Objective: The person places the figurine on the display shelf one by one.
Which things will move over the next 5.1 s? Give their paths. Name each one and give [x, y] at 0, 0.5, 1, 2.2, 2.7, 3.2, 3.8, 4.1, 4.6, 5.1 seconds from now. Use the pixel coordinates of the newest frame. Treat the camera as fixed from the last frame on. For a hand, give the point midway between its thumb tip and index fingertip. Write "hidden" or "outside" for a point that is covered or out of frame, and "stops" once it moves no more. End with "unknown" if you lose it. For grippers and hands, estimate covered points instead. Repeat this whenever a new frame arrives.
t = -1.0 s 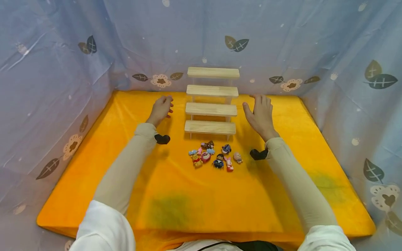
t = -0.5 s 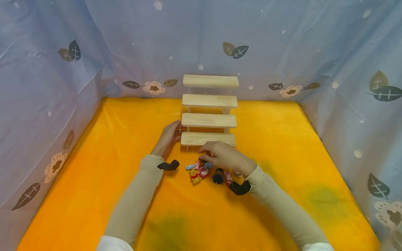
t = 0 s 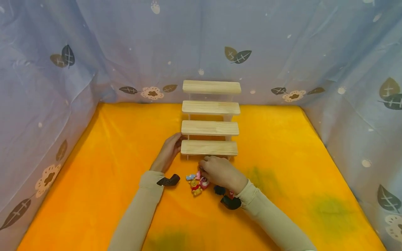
brown animal figurine: [204, 166] [202, 168] [203, 165] [215, 151] [222, 147] [228, 144] [232, 143] stops
right hand: [203, 173] [202, 171] [200, 168] [217, 149] [224, 144] [230, 141] [233, 139] stops

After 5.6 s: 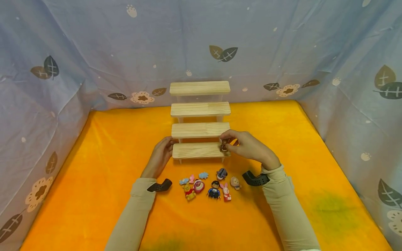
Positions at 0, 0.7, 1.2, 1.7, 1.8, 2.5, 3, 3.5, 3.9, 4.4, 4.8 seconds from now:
right hand: [224, 143] [224, 144] [223, 144] [224, 144] [225, 143] [228, 136] [214, 148] [204, 156] [201, 167] [199, 175] [201, 181]

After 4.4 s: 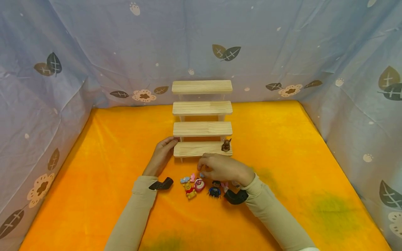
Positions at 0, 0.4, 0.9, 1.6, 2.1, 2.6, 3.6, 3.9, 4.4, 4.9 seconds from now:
small light blue figurine: [203, 175] [205, 174] [206, 175] [205, 176] [205, 175] [204, 173] [202, 162] [203, 158] [204, 149] [209, 142]
right hand: [200, 174] [202, 181] [203, 183] [206, 182] [203, 180] [202, 178] [201, 165] [202, 161] [203, 151] [208, 144]

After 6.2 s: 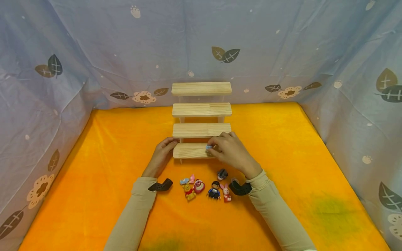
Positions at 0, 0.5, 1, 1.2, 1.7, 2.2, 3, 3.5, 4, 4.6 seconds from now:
right hand: [209, 150] [209, 150] [208, 149] [208, 148] [202, 149] [188, 166] [180, 180] [182, 184] [189, 184] [186, 180]

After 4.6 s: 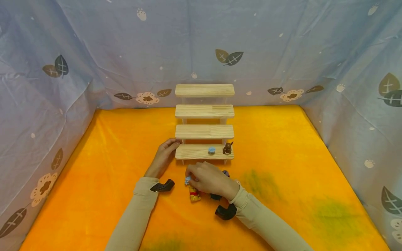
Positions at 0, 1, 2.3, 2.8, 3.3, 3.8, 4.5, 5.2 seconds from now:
small light blue figurine: [188, 181] [187, 177] [188, 169] [198, 146] [196, 141] [195, 146] [197, 147] [199, 149]
left hand: [180, 142] [180, 143] [169, 139] [171, 141] stops
right hand: [188, 181] [186, 181] [186, 171] [198, 149] [197, 143] [195, 146] [198, 148] [199, 150]

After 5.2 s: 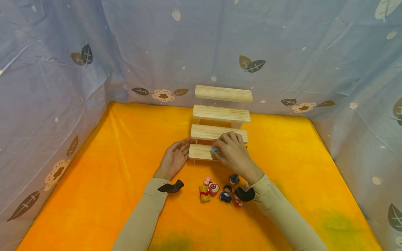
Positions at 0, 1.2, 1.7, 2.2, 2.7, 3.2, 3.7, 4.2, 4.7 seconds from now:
right hand: [214, 151] [217, 149] [218, 146] [213, 149] [213, 149] [213, 149] [223, 145] [211, 170] [210, 185]

